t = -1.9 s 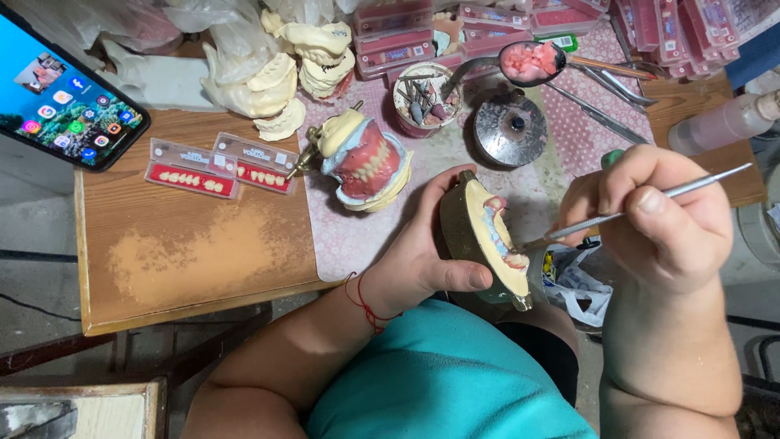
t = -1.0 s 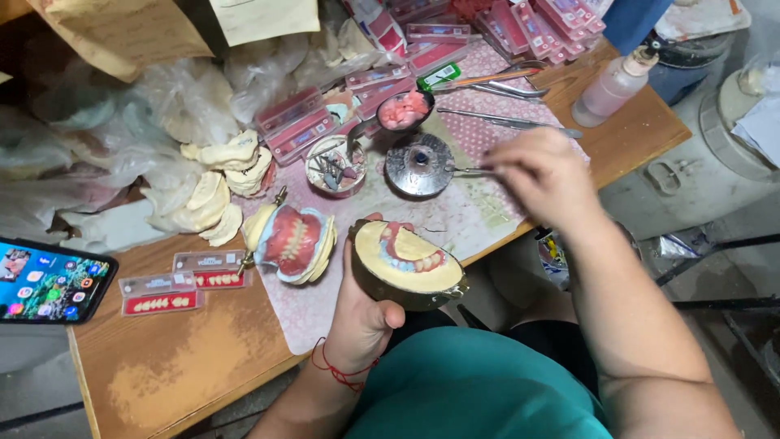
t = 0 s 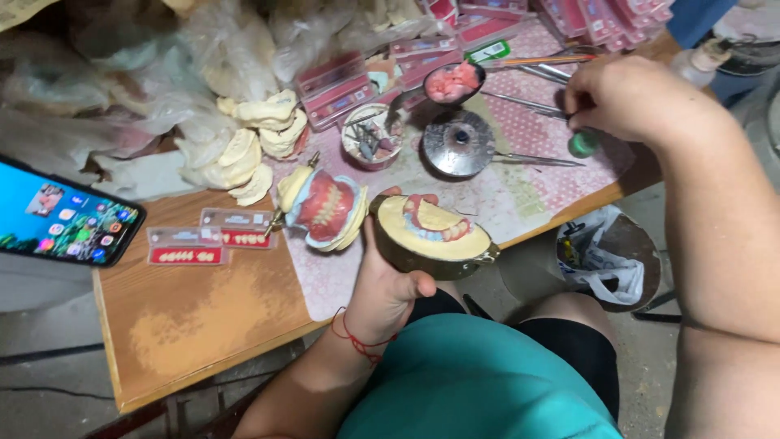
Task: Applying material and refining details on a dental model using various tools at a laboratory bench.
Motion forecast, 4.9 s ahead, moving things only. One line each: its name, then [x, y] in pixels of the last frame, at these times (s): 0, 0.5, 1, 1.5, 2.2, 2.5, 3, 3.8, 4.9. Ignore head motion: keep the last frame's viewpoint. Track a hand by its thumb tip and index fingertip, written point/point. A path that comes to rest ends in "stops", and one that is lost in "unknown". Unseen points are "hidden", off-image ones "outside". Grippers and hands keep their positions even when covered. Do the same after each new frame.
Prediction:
brass dental flask with plaster and denture: [433, 235] [435, 234] [435, 235] [442, 247] [439, 251] [439, 251] [441, 253] [441, 254] [614, 259]
flat-handled metal carving knife: [561, 116] [557, 120] [537, 179] [502, 280] [494, 281] [494, 279] [495, 284] [495, 285] [732, 251]
left hand: [425, 289]/[396, 195] [433, 288]/[396, 192] [442, 293]/[392, 190] [464, 309]/[398, 198] [467, 312]/[394, 203] [469, 312]/[395, 203] [463, 316]/[404, 202] [467, 321]/[404, 204] [630, 329]/[576, 212]
right hand: [577, 127]/[574, 115] [586, 126]/[572, 118] [590, 144]/[570, 111] [521, 282]/[524, 274] [509, 284]/[509, 281] [508, 285]/[507, 282] [504, 285]/[504, 281] [503, 285]/[504, 277] [673, 253]/[664, 239]

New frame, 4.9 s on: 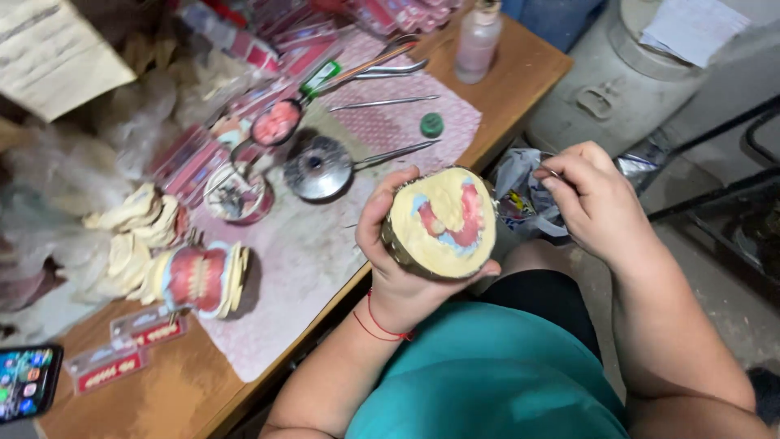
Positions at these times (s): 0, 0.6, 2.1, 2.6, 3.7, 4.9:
brass dental flask with plaster and denture: [441, 224] [509, 229] [467, 230] [458, 233] [469, 242] [446, 222]
flat-handled metal carving knife: [551, 172] [601, 186] [535, 242] [597, 218] [529, 254] [516, 234]
left hand: [490, 277]/[383, 200] [523, 318]/[455, 165] [490, 306]/[421, 176] [497, 309]/[400, 177] [508, 310]/[432, 196] [460, 288]/[399, 173]
right hand: [546, 183]/[535, 174] [618, 196]/[608, 180] [545, 230]/[554, 226] [584, 221]/[608, 212] [557, 247]/[581, 248] [546, 236]/[542, 226]

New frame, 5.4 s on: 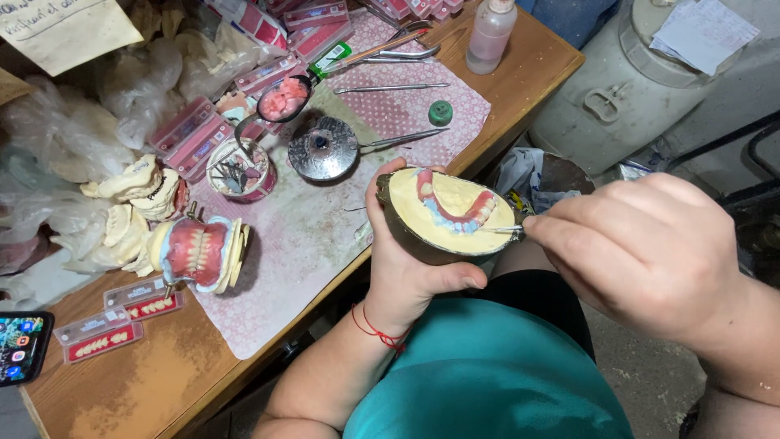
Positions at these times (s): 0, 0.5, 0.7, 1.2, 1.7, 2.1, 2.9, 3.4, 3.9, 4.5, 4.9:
brass dental flask with plaster and denture: [446, 215] [444, 216] [442, 215] [440, 219] [442, 226] [444, 222] [452, 241] [461, 259] [427, 251] [429, 254] [433, 254]
flat-handled metal carving knife: [512, 230] [512, 230] [509, 228] [516, 237] [511, 239] [524, 244] hidden hidden [489, 232] [475, 236] [477, 226]
left hand: [475, 281]/[400, 164] [478, 285]/[395, 164] [483, 280]/[392, 166] [484, 284]/[381, 174] [486, 298]/[382, 178] [465, 303]/[388, 167] [496, 310]/[386, 220] [399, 236]/[485, 216] [369, 258]/[435, 193] [376, 267]/[434, 198] [381, 260]/[436, 201]
right hand: [547, 254]/[534, 226] [543, 239]/[534, 226] [540, 243]/[529, 229] [546, 247]/[535, 234] [537, 251]/[528, 240] [565, 241]/[539, 231] [518, 246]/[497, 255] [487, 218]/[481, 183] [504, 242]/[499, 226] [488, 241]/[490, 239] [489, 232]/[491, 230]

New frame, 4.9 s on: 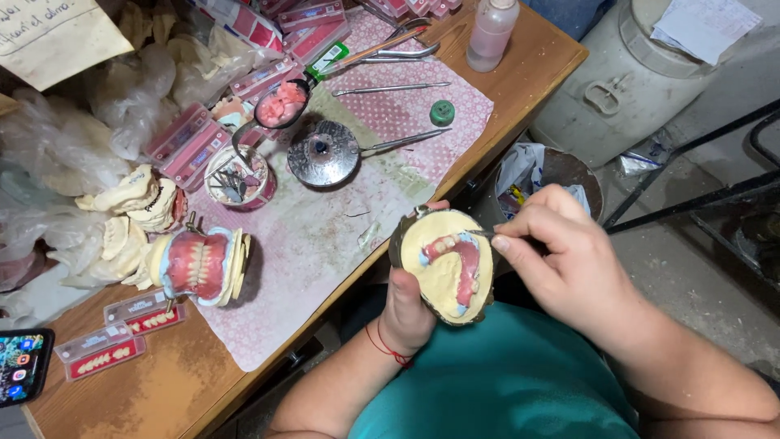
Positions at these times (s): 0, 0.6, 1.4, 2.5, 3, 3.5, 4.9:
brass dental flask with plaster and denture: [444, 265] [444, 269] [431, 262] [430, 273] [430, 266] [432, 253] [410, 293]
flat-handled metal carving knife: [487, 233] [486, 247] [495, 233] [471, 245] [489, 228] [487, 195] [415, 170]
left hand: [391, 274]/[444, 209] [396, 270]/[450, 213] [378, 271]/[430, 208] [414, 326]/[412, 225] [377, 284]/[425, 210] [391, 249]/[436, 209] [328, 310]/[421, 243]
right hand: [500, 239]/[501, 237] [497, 245]/[509, 249] [512, 240]/[511, 239] [481, 248]/[488, 257] [480, 233]/[488, 211] [488, 212]/[493, 186] [485, 230]/[472, 215]

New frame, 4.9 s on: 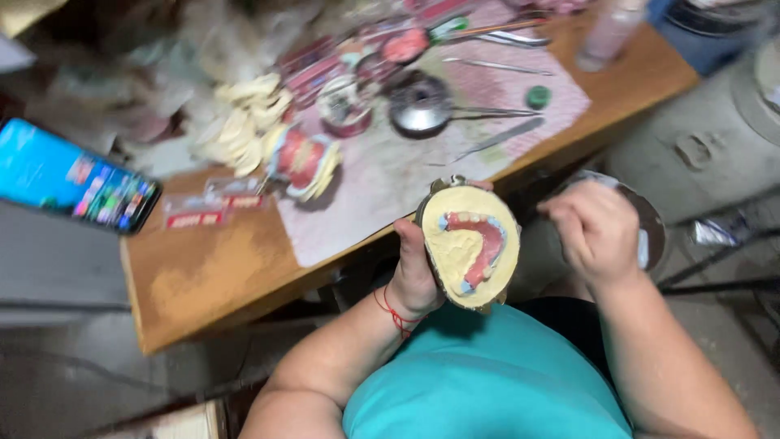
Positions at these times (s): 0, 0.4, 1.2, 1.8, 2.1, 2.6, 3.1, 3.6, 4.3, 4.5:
brass dental flask with plaster and denture: [469, 244] [620, 240] outside outside outside outside stops
left hand: [403, 222]/[498, 196] [650, 223]/[662, 197] outside outside outside outside outside unknown
right hand: [554, 213]/[544, 200] [614, 295]/[701, 203] outside outside outside outside unknown

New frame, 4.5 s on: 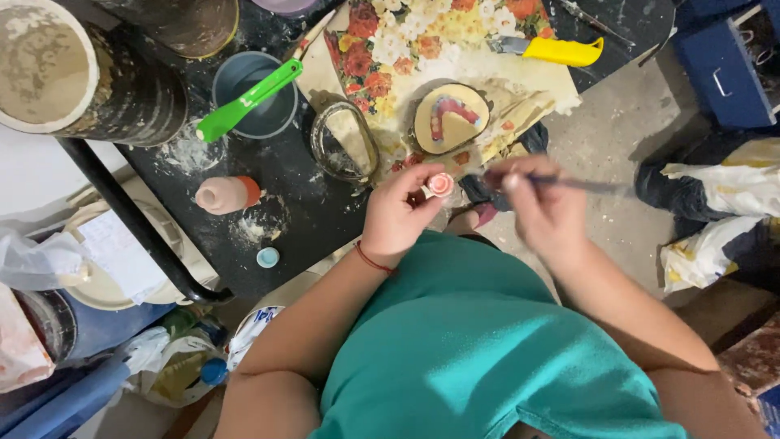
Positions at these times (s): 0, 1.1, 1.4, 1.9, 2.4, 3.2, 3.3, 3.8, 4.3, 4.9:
small cap of orange liquid: [440, 184] [442, 215] [445, 216] [450, 217] [454, 202] [444, 178] [444, 180] [428, 191] [422, 202] [419, 199]
thin dark blue paintbrush: [555, 182] [511, 129] [527, 126] [511, 162] [561, 141] [547, 202] [526, 213] [500, 120] [463, 97] [421, 66]
left hand: [443, 196]/[439, 169] [447, 222]/[449, 194] [449, 225]/[450, 196] [456, 227]/[455, 197] [461, 216]/[458, 188] [449, 193]/[442, 161] [448, 191]/[442, 161] [431, 202]/[428, 175] [425, 214]/[421, 185] [420, 213]/[421, 186]
right hand: [500, 174]/[488, 168] [479, 120]/[473, 124] [492, 124]/[481, 131] [472, 147]/[464, 152] [523, 128]/[512, 131] [496, 188]/[481, 181] [481, 198]/[467, 193] [455, 137]/[455, 139] [424, 118]/[437, 129] [400, 93]/[423, 101]

